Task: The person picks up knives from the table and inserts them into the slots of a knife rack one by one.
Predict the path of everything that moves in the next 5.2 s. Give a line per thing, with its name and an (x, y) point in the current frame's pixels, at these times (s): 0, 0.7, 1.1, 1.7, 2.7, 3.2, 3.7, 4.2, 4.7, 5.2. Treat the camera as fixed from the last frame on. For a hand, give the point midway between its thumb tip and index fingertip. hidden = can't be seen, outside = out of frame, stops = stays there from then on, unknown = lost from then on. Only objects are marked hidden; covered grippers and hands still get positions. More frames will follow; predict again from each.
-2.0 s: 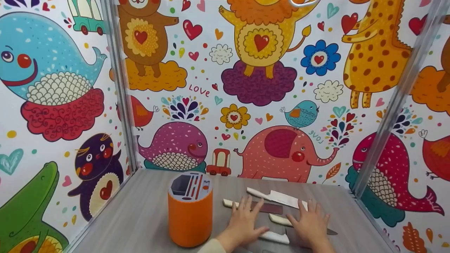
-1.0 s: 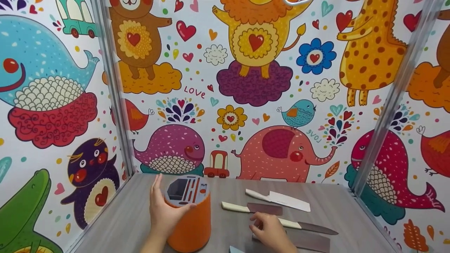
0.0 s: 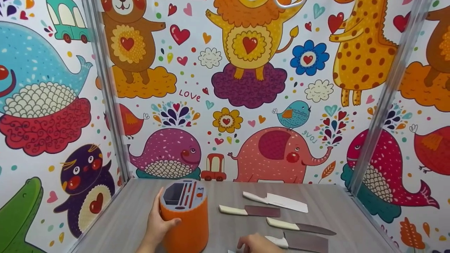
knife with light blue handle: (232, 252) (235, 252) outside (252, 249) (259, 224) (258, 222) (248, 228) (236, 235) (232, 232) (220, 222)
left hand: (173, 200) (173, 201) (173, 200) (173, 200) (171, 198) (170, 198) (221, 217) (233, 226) (234, 229) (225, 219)
right hand: outside outside outside outside (255, 226) (254, 222) (244, 227) (231, 235) (231, 234) (252, 205)

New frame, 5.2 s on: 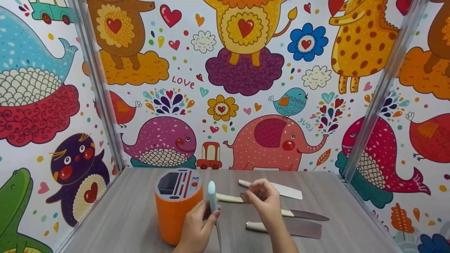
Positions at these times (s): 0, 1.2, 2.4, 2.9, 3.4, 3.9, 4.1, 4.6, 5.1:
knife with light blue handle: (214, 212) (177, 200) (158, 153) (163, 156) (171, 161) (176, 163) stops
left hand: (220, 208) (177, 192) (157, 151) (163, 153) (172, 161) (177, 165) (179, 166) (163, 177) (167, 192)
right hand: (247, 194) (199, 217) stops

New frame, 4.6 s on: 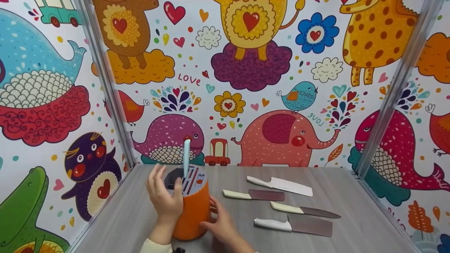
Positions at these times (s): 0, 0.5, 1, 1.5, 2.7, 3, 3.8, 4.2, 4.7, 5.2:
steel cleaver with white handle: (292, 225) (292, 225) (292, 225) (292, 225) (291, 224) (290, 224) (268, 214) (259, 208) (251, 210) (246, 212)
left hand: (170, 175) (175, 189) (176, 190) (176, 192) (175, 191) (175, 191) (176, 191) (177, 191) (169, 186) (163, 183)
right hand: (203, 211) (206, 211) (215, 209) (254, 218) (274, 224) (273, 224) (256, 208) (257, 196) (249, 198) (244, 201)

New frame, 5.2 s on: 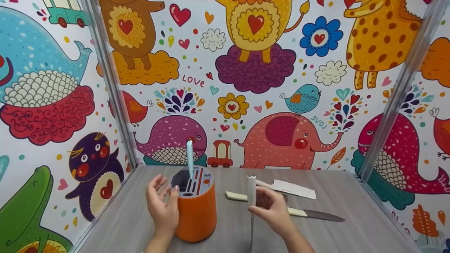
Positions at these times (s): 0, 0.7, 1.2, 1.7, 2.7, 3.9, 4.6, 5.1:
steel cleaver with white handle: (252, 214) (236, 223) (230, 226) (230, 226) (210, 209) (183, 195) (169, 159) (174, 155)
left hand: (168, 184) (220, 200) (230, 207) (234, 210) (212, 196) (178, 175) (164, 146) (172, 144)
right hand: (248, 203) (231, 210) (227, 214) (227, 214) (233, 199) (207, 207) stops

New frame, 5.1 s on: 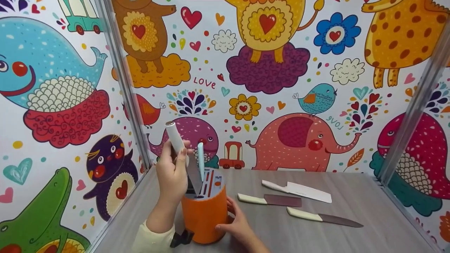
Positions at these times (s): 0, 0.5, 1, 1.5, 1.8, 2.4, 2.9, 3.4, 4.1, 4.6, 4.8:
steel cleaver with white handle: (186, 159) (185, 156) (189, 153) (196, 165) (195, 166) (198, 169) (200, 172) (199, 173) (201, 177) stops
left hand: (184, 147) (183, 143) (189, 142) (200, 157) (199, 161) (201, 168) (202, 170) (194, 170) (185, 194) (192, 200) (193, 201)

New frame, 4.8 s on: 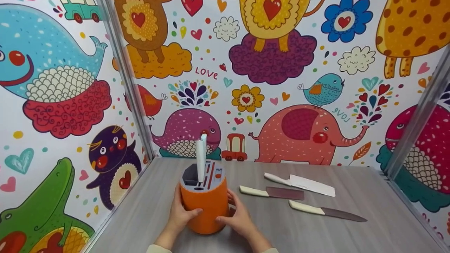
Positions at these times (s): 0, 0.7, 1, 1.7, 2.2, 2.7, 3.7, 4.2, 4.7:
pointed chef's knife with cream handle: (326, 212) (326, 212) (326, 212) (325, 211) (325, 212) (327, 214) (298, 199) (283, 193) (275, 193)
left hand: (193, 193) (193, 193) (193, 193) (194, 192) (193, 192) (194, 191) (193, 192) (190, 189) (214, 188)
right hand: (220, 202) (252, 205) (279, 201) (295, 205) (299, 207) (305, 209) (288, 187) (282, 180) (273, 183)

